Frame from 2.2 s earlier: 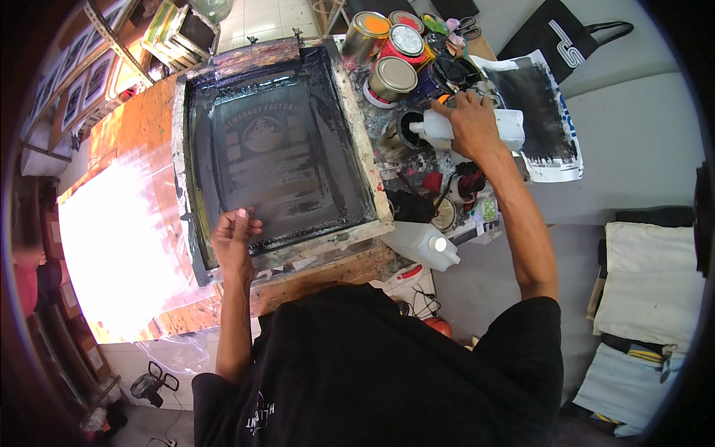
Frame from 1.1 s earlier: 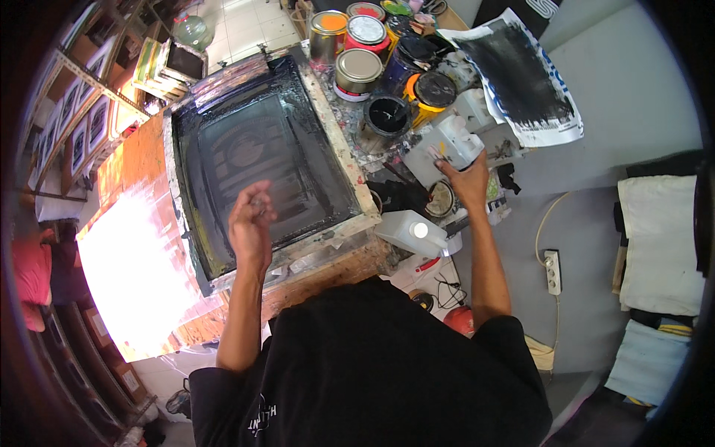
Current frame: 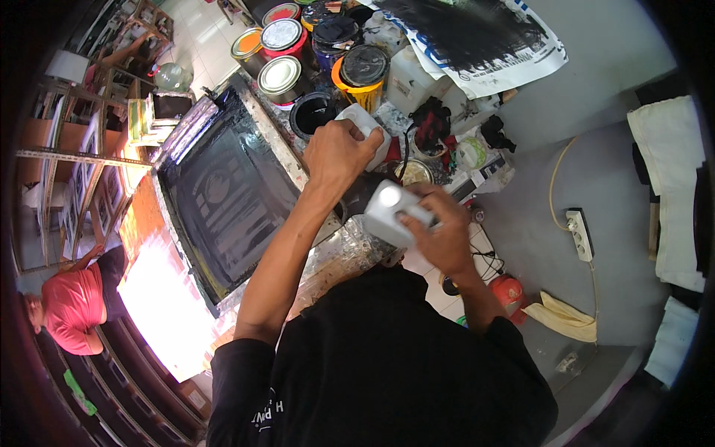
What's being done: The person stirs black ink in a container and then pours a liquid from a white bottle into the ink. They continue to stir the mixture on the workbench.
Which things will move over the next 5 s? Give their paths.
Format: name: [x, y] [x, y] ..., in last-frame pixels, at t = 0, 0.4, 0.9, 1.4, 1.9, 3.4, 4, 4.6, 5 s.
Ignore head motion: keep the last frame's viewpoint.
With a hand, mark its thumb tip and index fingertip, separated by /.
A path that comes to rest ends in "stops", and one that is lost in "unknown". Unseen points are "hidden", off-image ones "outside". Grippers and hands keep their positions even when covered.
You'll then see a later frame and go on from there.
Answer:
ink-smudged white plastic jug: [364, 134] [339, 160] [333, 256] [346, 262] [340, 264] stops
clean white plastic jug: [393, 215] [426, 121] [381, 122] [381, 118] stops
white screw cap: [389, 196] [436, 82] [378, 90] stops
black rag: [361, 194] [361, 194] [361, 194] [354, 192] [357, 198] [384, 207] [374, 207] stops
left hand: [376, 134]/[355, 142] [332, 164]/[318, 175] [331, 285]/[321, 291] [348, 285]/[337, 289] [342, 285]/[331, 289] [375, 194]/[371, 194] [359, 95]/[390, 76] [384, 94]/[370, 79] [369, 106]/[380, 90]
right hand: [406, 215]/[417, 211] [439, 104]/[451, 105] [379, 111]/[399, 102] [359, 200]/[357, 184] [374, 200]/[376, 186] [394, 197]/[398, 187] [410, 174]/[446, 148] [362, 132]/[403, 97] [363, 132]/[399, 100]

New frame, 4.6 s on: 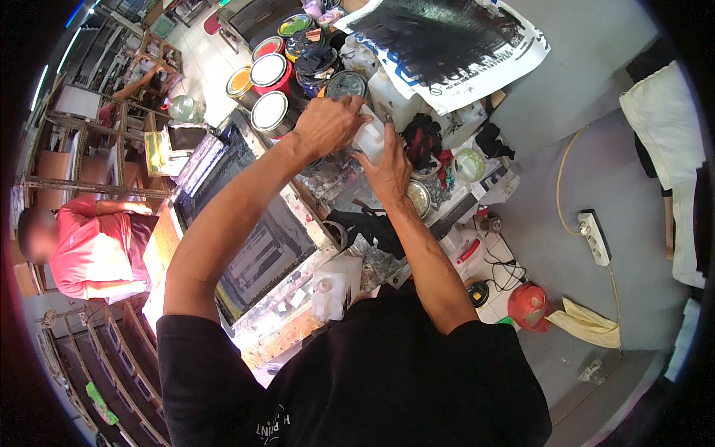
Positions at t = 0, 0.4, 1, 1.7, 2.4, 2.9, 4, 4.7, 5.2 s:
left hand: [367, 119]/[354, 106] [353, 133]/[362, 116] [346, 125]/[361, 110] [368, 129]/[371, 112] [369, 132]/[369, 111] [343, 188]/[343, 180] [356, 130]/[359, 124] [363, 128]/[365, 123] [363, 134]/[364, 116]
right hand: [356, 157]/[390, 119] [356, 157]/[385, 122] [360, 155]/[389, 122] [370, 148]/[401, 120] [365, 150]/[396, 121] [370, 153]/[401, 122] stops

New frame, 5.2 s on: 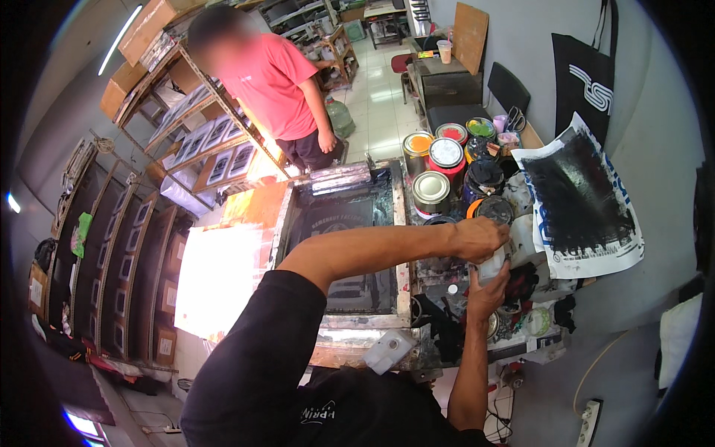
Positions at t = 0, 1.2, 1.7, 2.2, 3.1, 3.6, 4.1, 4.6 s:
ink-smudged white plastic jug: [390, 351] [390, 351] [390, 351] [379, 339] [289, 187] [286, 181] [286, 187] [288, 188]
clean white plastic jug: [490, 260] [490, 262] [492, 276] [499, 307] [355, 181] [333, 172] [333, 177] [337, 178]
left hand: [487, 255]/[495, 242] [377, 263]/[389, 253] [385, 375]/[365, 340] [387, 360]/[374, 334] [295, 208]/[282, 185] [293, 204]/[285, 182] [293, 208]/[287, 188] [295, 210]/[289, 188]
right hand: [475, 270]/[508, 259] [480, 269]/[513, 260] [490, 281]/[521, 272] [503, 313]/[540, 300] [359, 190]/[364, 154] [339, 180]/[332, 149] [341, 184]/[330, 159] [344, 184]/[333, 161]

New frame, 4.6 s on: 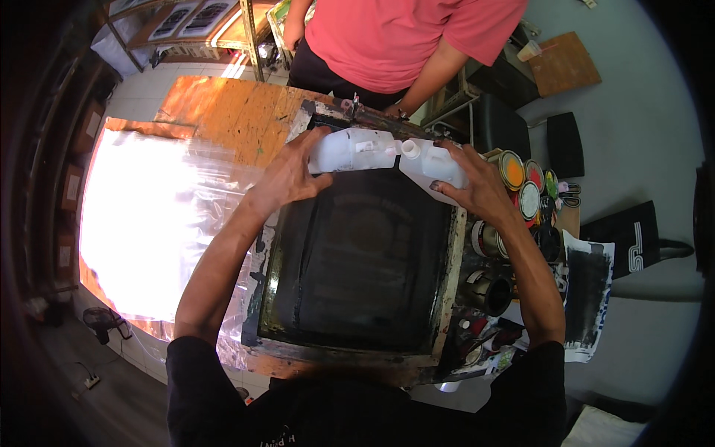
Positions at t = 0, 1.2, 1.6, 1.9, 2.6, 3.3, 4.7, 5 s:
clean white plastic jug: [432, 171] [437, 167] [439, 166] [440, 165] [440, 161] [441, 157] stops
right hand: [440, 188]/[440, 142] [445, 184]/[440, 141] [448, 181]/[440, 139] [449, 181]/[440, 137] [450, 181]/[439, 135] [451, 178]/[439, 134] [450, 173]/[441, 126] [451, 173]/[443, 127]

